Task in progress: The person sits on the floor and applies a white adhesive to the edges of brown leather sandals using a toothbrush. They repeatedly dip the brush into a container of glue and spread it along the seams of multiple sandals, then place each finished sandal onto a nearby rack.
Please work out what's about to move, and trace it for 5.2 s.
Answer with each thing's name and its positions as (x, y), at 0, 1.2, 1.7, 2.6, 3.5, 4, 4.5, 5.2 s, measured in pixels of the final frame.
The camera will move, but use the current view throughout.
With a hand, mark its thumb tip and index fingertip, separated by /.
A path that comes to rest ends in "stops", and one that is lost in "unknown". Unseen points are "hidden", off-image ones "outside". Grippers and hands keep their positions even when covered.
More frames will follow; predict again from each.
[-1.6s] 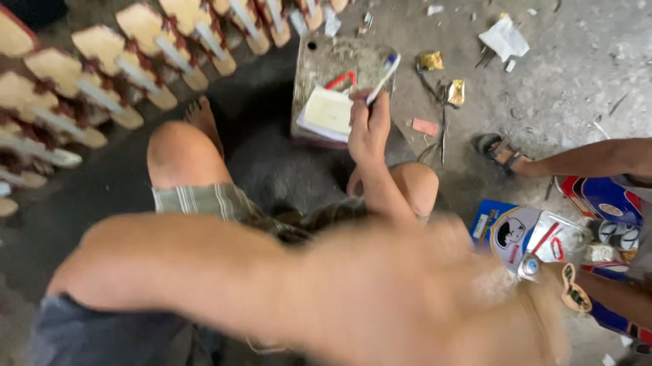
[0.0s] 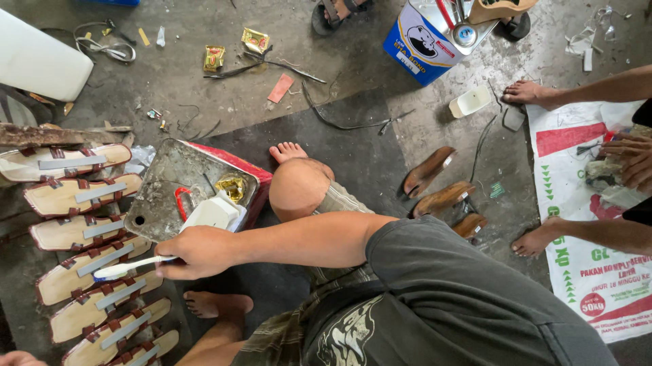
white and blue toothbrush: (138, 265) (234, 280) (228, 250) (194, 201) (203, 295) (218, 304) (227, 320) (198, 311)
brown leather strap sandal: hidden (188, 332) (187, 332) (164, 322) (158, 323) (164, 330) (163, 358) (188, 357)
right hand: (161, 276)/(167, 265) (264, 330)/(259, 290) (247, 275)/(243, 242) (210, 196)/(202, 193) (219, 284)/(200, 294) (226, 291)/(215, 297) (228, 302)/(215, 307) (202, 298)/(195, 302)

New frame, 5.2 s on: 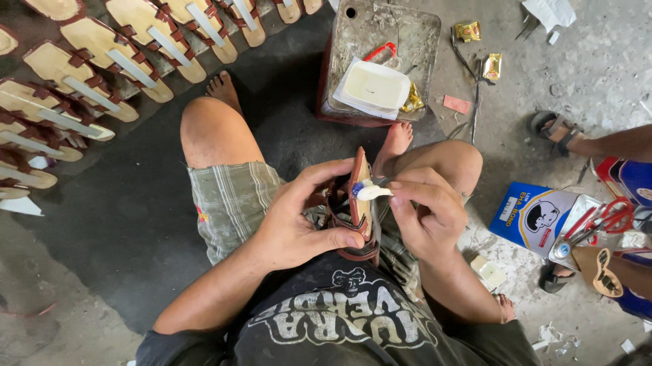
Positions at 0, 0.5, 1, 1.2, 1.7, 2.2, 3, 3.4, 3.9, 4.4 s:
white and blue toothbrush: (381, 191) (388, 198) (380, 188) (377, 197) (386, 201) (378, 154) (401, 90) (386, 160) (373, 197) (377, 200)
brown leather strap sandal: (359, 203) (351, 226) (333, 232) (334, 231) (332, 231) (334, 227) (318, 196) (333, 211) (337, 221) (336, 223)
left hand: (359, 245)/(349, 163) (350, 236)/(353, 153) (328, 205)/(343, 146) (321, 197)/(340, 142) (321, 195)/(339, 140) (295, 182)/(339, 147) (302, 176)/(294, 136) (329, 207)/(315, 137) (340, 226)/(327, 146) (339, 225)/(325, 146)
right hand: (394, 190)/(399, 188) (402, 191)/(406, 188) (394, 184)/(399, 182) (390, 189)/(395, 190) (409, 193)/(411, 190) (394, 174)/(394, 172) (396, 92)/(396, 89) (397, 164)/(394, 156) (384, 193)/(387, 190) (388, 194)/(391, 190)

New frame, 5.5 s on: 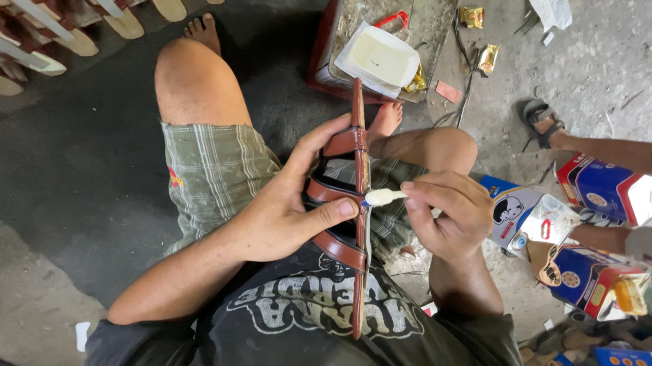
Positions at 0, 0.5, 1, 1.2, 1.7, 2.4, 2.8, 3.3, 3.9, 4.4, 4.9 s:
white and blue toothbrush: (392, 195) (379, 186) (412, 222) (426, 188) (380, 173) (391, 161) (391, 172) (379, 183) (364, 205) (372, 195) (378, 186)
brown leather strap sandal: (351, 205) (347, 203) (307, 119) (328, 82) (341, 82) (351, 100) (361, 111) (361, 103) (336, 100) (343, 104) (343, 108)
left hand: (352, 207)/(342, 118) (334, 210)/(323, 115) (298, 131)/(239, 32) (273, 110)/(261, 57) (310, 145)/(356, 104) (326, 179)/(355, 122) (337, 185)/(367, 121) (334, 186)/(368, 118) (321, 170)/(346, 107) (323, 167)/(349, 113) (328, 170)/(357, 134)
right hand: (410, 189)/(414, 185) (392, 185)/(396, 179) (374, 229)/(371, 192) (374, 201)/(369, 174) (380, 182)/(387, 161) (408, 161)/(413, 163) (411, 167)/(418, 167) (396, 178)/(401, 177) (382, 194)/(387, 193) (393, 189)/(399, 189) (398, 185)/(404, 185)

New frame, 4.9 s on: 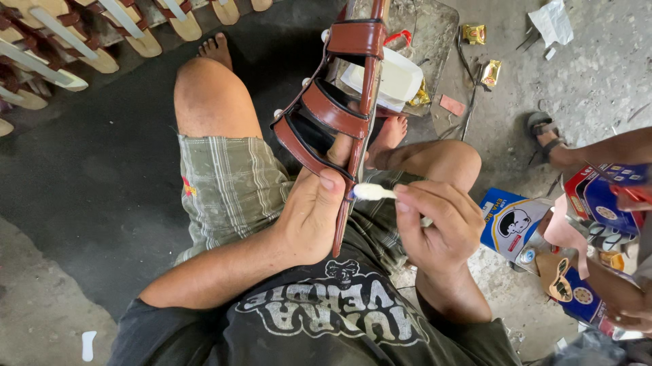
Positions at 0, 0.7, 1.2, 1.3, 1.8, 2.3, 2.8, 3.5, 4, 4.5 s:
white and blue toothbrush: (382, 193) (375, 214) (404, 254) (364, 255) (444, 173) (431, 90) (406, 146) (367, 200) (374, 185) (400, 154)
brown leather strap sandal: (349, 120) (350, 117) (340, 108) (338, 107) (367, 116) (330, 130) (343, 123) (343, 124) (359, 146) (368, 164)
left hand: (335, 177)/(363, 143) (331, 174)/(358, 116) (319, 146)/(362, 129) (315, 126)/(368, 132) (369, 154)/(359, 113) (338, 151)/(304, 107) (337, 164)/(324, 156) (345, 171)/(344, 174) (351, 183)/(353, 166) (359, 201)/(360, 135)
right hand: (401, 193)/(408, 192) (389, 207)/(397, 207) (358, 239)/(397, 201) (345, 233)/(376, 208) (403, 154)/(423, 155) (411, 84)/(410, 78) (419, 152)/(418, 145) (379, 205)/(381, 199) (388, 192)/(390, 186) (410, 167)/(412, 163)

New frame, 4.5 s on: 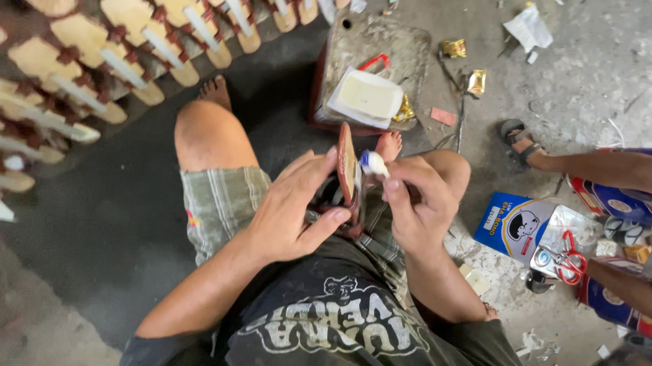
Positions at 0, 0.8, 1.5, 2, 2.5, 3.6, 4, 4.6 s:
white and blue toothbrush: (378, 166) (376, 165) (367, 197) (368, 193) (371, 220) (369, 211) (362, 227) (367, 219)
brown leather strap sandal: (346, 178) (344, 201) (330, 196) (332, 196) (331, 188) (321, 188) (321, 192) (323, 194)
left hand: (344, 213)/(335, 152) (341, 205)/(337, 133) (320, 184)/(313, 116) (320, 181)/(317, 115) (310, 174)/(306, 118) (319, 220)/(297, 132) (324, 227)/(301, 129) (324, 230)/(302, 133)
right hand: (388, 177)/(390, 173) (384, 170)/(391, 166) (378, 192)/(383, 191) (382, 191)/(386, 188) (390, 211)/(390, 202) (381, 210)/(380, 203) (375, 219)/(377, 215) (382, 217)/(383, 212)

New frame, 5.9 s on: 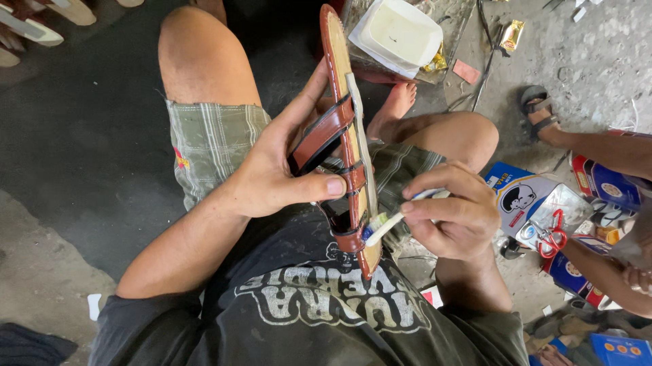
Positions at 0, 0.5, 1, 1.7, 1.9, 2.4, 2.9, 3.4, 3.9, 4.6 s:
white and blue toothbrush: (399, 215) (388, 226) (384, 216) outside outside outside outside (347, 129) (373, 140) (459, 71)
brown leather strap sandal: (344, 147) (346, 145) (288, 214) outside outside outside outside hidden hidden hidden
brown leather strap sandal: hidden hidden hidden hidden hidden hidden hidden (242, 78) (316, 144) (361, 161)
left hand: (342, 188)/(325, 67) (338, 184)/(323, 70) (297, 126)/(349, 139) (320, 40)/(335, 27) (316, 33)/(334, 28) (309, 30)/(325, 15) (256, 27)/(271, 8) (161, 81)/outside (357, 129)/(335, 25) (359, 214)/(343, 132)
right hand: (405, 204)/(410, 201) (401, 210)/(405, 204) (368, 213)/(394, 197) outside outside outside outside (319, 137)/(330, 129) (347, 150)/(349, 159) (464, 92)/(468, 80)

